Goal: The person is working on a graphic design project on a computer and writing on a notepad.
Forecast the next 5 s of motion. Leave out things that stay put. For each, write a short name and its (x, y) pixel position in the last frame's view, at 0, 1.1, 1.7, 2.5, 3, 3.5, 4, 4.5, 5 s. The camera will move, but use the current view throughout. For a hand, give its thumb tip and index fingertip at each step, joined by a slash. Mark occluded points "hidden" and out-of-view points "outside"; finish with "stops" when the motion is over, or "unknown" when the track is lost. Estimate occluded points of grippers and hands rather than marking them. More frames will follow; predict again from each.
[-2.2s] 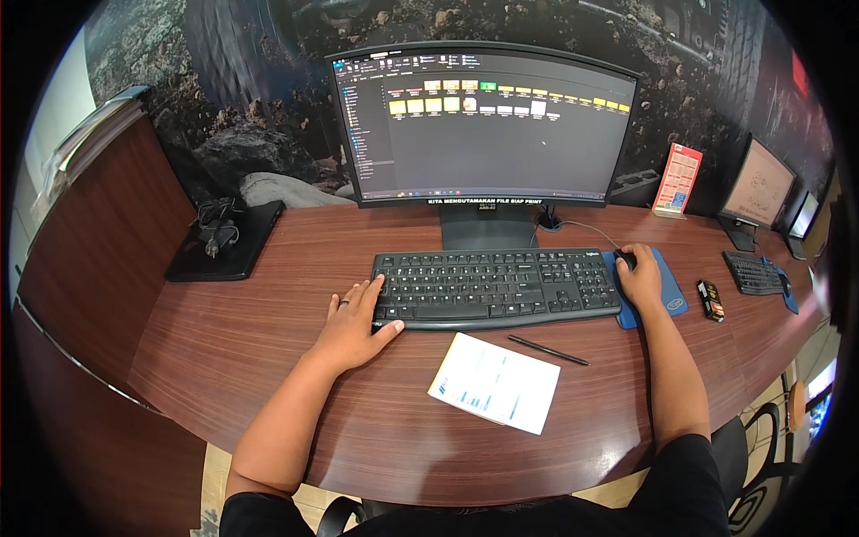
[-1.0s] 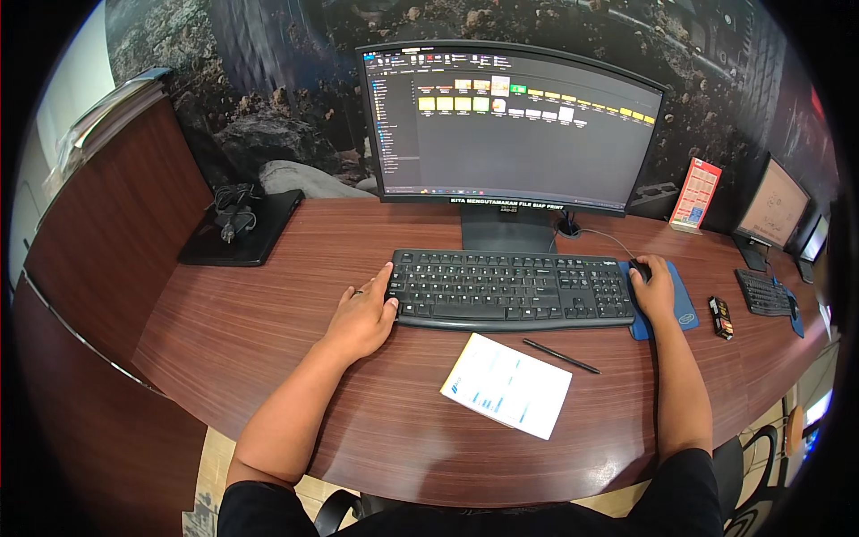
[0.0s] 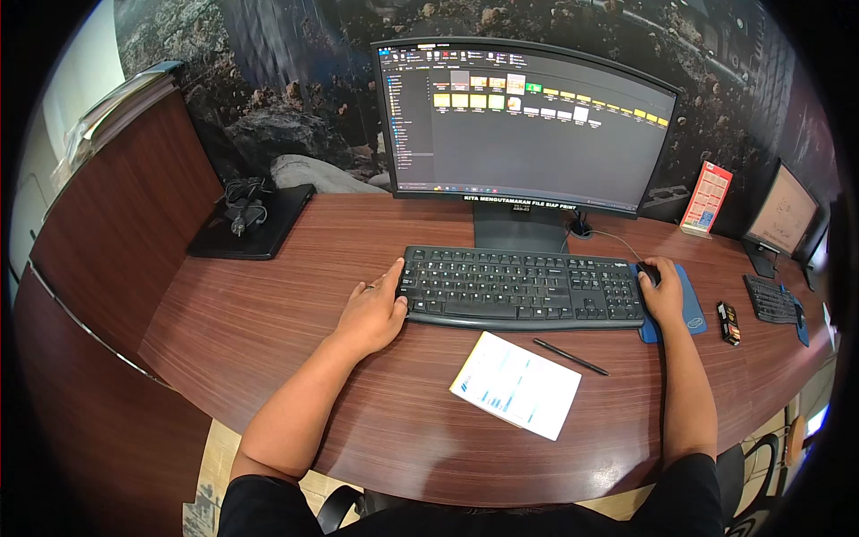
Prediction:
left hand: (400, 300)/(394, 261) (401, 301)/(410, 266) (415, 309)/(404, 266) (425, 318)/(403, 268) stops

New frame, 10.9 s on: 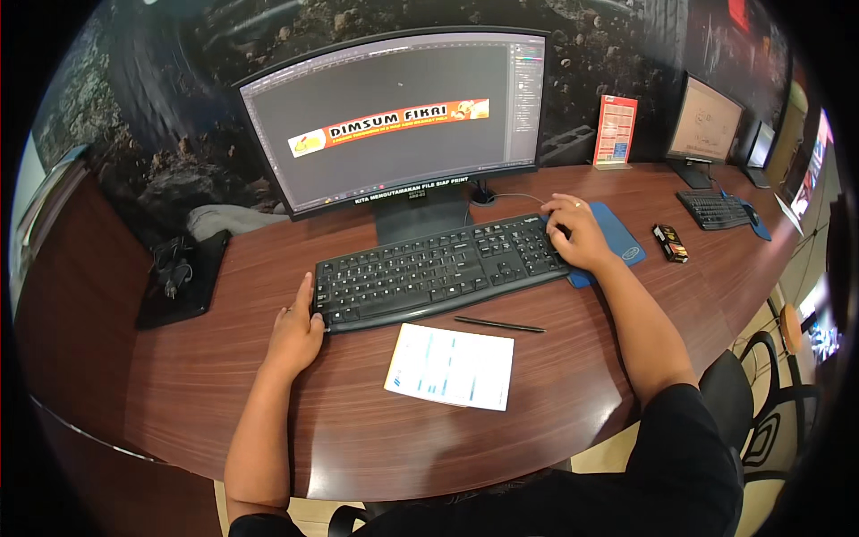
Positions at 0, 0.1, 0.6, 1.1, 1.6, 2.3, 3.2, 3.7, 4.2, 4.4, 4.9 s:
left hand: (322, 314)/(311, 275) (323, 315)/(318, 273) (324, 317)/(322, 275) (329, 314)/(324, 276) (362, 326)/(319, 277) stops

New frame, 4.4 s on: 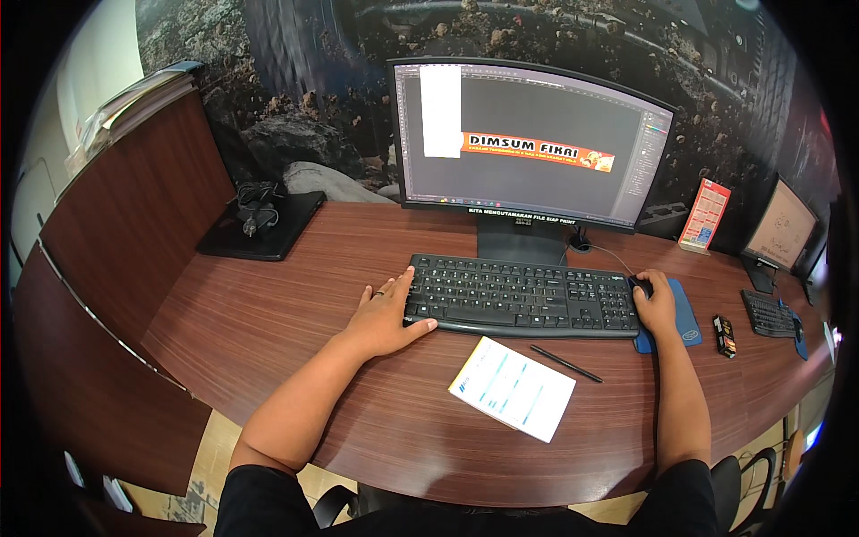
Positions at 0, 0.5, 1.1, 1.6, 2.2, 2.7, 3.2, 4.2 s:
left hand: (433, 325)/(406, 271) (432, 325)/(405, 270) (431, 327)/(404, 269) (431, 322)/(404, 269) (420, 312)/(401, 267) (401, 309)/(402, 262) (425, 318)/(400, 264) (426, 320)/(401, 267)

